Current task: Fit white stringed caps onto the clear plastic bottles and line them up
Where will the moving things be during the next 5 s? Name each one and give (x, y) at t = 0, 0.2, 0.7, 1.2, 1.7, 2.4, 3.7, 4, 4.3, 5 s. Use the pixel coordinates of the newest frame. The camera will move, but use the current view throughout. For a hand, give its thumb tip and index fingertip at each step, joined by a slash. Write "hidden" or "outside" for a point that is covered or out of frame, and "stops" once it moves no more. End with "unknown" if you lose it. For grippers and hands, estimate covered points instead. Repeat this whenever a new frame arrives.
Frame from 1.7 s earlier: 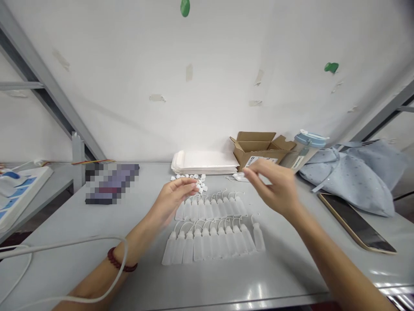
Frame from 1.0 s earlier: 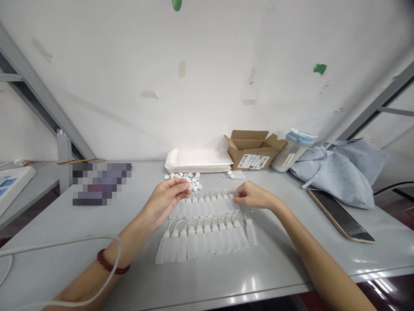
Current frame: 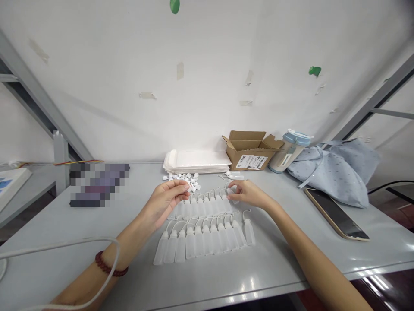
clear plastic bottle with tether: (233, 198) (233, 196) (231, 184) (213, 196) (214, 196) (213, 201) (216, 212) (218, 208) (217, 207) (218, 205)
small white cap: (188, 186) (189, 186) (192, 188) (203, 197) (204, 199) (203, 198) (204, 199) (205, 201) stops
left hand: (189, 184)/(189, 185) (189, 184)/(189, 185) (193, 188)/(192, 188) (204, 201)/(209, 191) (202, 202)/(212, 194) (203, 201)/(207, 197) (203, 199)/(202, 195) (204, 199)/(203, 196) (204, 198)/(201, 199) (209, 205)/(205, 204)
right hand: (229, 196)/(228, 190) (229, 195)/(228, 190) (227, 185)/(225, 179) (216, 201)/(210, 191) (215, 202)/(212, 190) (214, 206)/(213, 197) (215, 203)/(211, 201) (214, 198)/(210, 202) (214, 198)/(212, 198) (216, 191)/(214, 197)

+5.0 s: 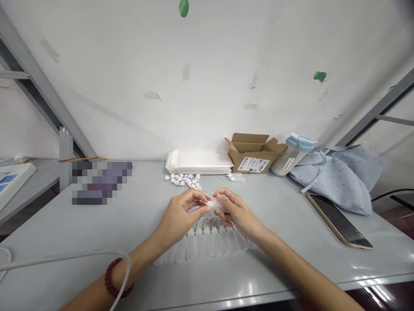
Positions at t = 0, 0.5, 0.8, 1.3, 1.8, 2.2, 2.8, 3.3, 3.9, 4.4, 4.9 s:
clear plastic bottle with tether: (219, 206) (219, 204) (220, 203) (217, 199) (216, 201) (215, 203) (216, 203) (218, 202) (218, 206) (224, 189) (239, 180)
small white cap: (210, 204) (209, 204) (211, 205) (205, 201) (206, 203) (207, 206) (207, 206) (209, 206) (209, 208) (217, 191) (232, 181)
left hand: (211, 207)/(207, 205) (211, 206)/(214, 209) (212, 207)/(214, 212) (208, 202)/(210, 206) (207, 198)/(207, 216) (210, 210)/(207, 211) (210, 203)/(208, 219) (211, 209)/(206, 218) (209, 211)/(208, 215) (199, 200)/(202, 202) (196, 192)/(201, 190)
right hand: (218, 193)/(216, 199) (217, 194)/(215, 200) (217, 195)/(215, 200) (217, 199)/(212, 197) (221, 197)/(213, 198) (220, 197)/(213, 201) (222, 195)/(215, 200) (222, 193)/(218, 204) (219, 194)/(221, 209) (228, 183)/(229, 193) (240, 183)/(238, 180)

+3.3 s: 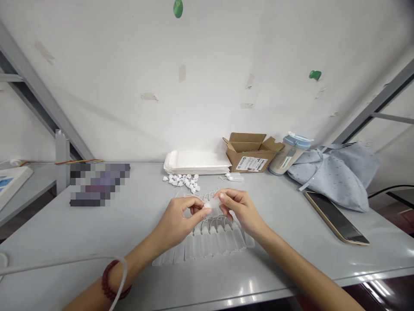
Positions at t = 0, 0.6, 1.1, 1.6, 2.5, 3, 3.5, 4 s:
clear plastic bottle with tether: (215, 202) (215, 205) (222, 189) (238, 180) (238, 181) (237, 186) stops
small white cap: (207, 206) (207, 208) (215, 191) (231, 180) (230, 180) (229, 183) stops
left hand: (210, 209)/(205, 218) (207, 211)/(206, 215) (197, 200)/(201, 202) (194, 192)/(200, 190) (199, 192)/(201, 195) (198, 190)/(200, 187) (188, 176)/(193, 176) (181, 174)/(183, 173)
right hand: (220, 193)/(216, 204) (217, 193)/(219, 209) (226, 182)/(227, 192) (238, 182)/(236, 179) (241, 185)/(237, 181) (230, 195)/(229, 200) (227, 202)/(232, 205) (227, 200)/(236, 209)

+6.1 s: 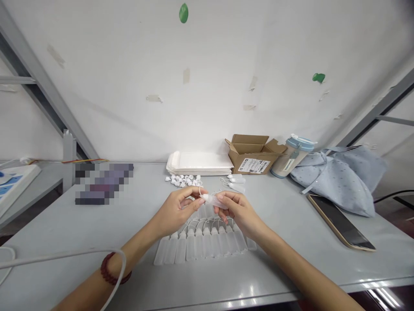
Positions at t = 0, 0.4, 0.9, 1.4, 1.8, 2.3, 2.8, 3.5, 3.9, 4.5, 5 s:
clear plastic bottle with tether: (217, 201) (217, 204) (218, 207) (219, 203) (220, 204) (219, 209) (218, 207) (219, 209) (219, 209) (218, 200) (217, 201)
small white cap: (205, 197) (207, 201) (207, 203) (210, 202) (211, 203) (211, 208) (211, 207) (210, 209) (211, 210) (205, 204) (208, 204)
left hand: (204, 199)/(209, 195) (206, 201)/(210, 203) (208, 198)/(207, 208) (210, 201)/(212, 207) (210, 206)/(214, 203) (213, 206)/(209, 219) (211, 207)/(212, 215) (213, 211)/(215, 213) (213, 214)/(215, 212) (210, 206)/(209, 206) (212, 204)/(210, 219)
right hand: (219, 195)/(216, 206) (219, 193)/(218, 201) (210, 210)/(209, 202) (215, 202)/(214, 207) (218, 194)/(220, 206) (217, 197)/(219, 208) (217, 196)/(219, 208) (218, 196)/(220, 208) (217, 197)/(219, 209) (218, 199)/(215, 199) (220, 193)/(220, 202)

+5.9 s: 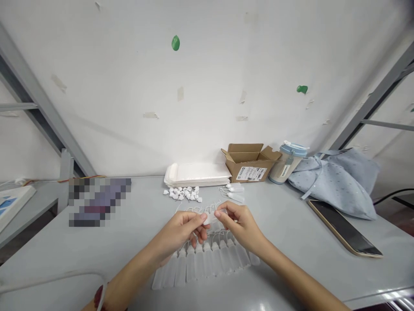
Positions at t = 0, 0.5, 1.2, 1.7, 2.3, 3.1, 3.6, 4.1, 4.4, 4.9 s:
clear plastic bottle with tether: (214, 217) (216, 216) (218, 215) (216, 215) (214, 213) (237, 189) (239, 190) (241, 191) stops
small white cap: (206, 219) (206, 217) (207, 218) (207, 219) (207, 219) (229, 187) (232, 189) stops
left hand: (209, 213)/(208, 233) (208, 213)/(208, 233) (207, 218)/(207, 239) (208, 218)/(209, 231) (207, 220)/(206, 231) (191, 206)/(195, 208) (191, 205)/(194, 207) (197, 199)/(201, 200) (200, 198)/(201, 202) (204, 195)/(205, 199)
right hand: (215, 211)/(217, 220) (216, 215)/(214, 220) (219, 214)/(216, 221) (218, 210)/(216, 218) (217, 205)/(219, 216) (240, 190)/(239, 188) (240, 198)/(239, 193) (247, 196)/(239, 194) (228, 205)/(222, 205) (225, 215)/(221, 223)

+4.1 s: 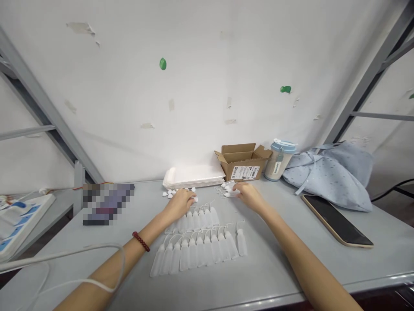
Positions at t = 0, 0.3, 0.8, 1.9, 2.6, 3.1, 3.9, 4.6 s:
clear plastic bottle with tether: (214, 216) (214, 216) (215, 219) (214, 209) (204, 211) (210, 214) (214, 218) (207, 209)
small white cap: (195, 199) (196, 198) (197, 195) (198, 198) (195, 204) (199, 213) (202, 216) (197, 211)
left hand: (192, 199)/(196, 200) (195, 198)/(196, 202) (198, 195)/(200, 199) (200, 199)/(201, 198) (197, 205)/(202, 206) (202, 214)/(207, 215) (203, 217)/(207, 223) (200, 209)/(200, 222)
right hand: (240, 194)/(232, 193) (220, 203)/(214, 204) (217, 213)/(214, 220) (215, 208)/(212, 209) (207, 216)/(205, 220) (210, 215)/(211, 215) (212, 213)/(212, 213) (204, 210)/(207, 208)

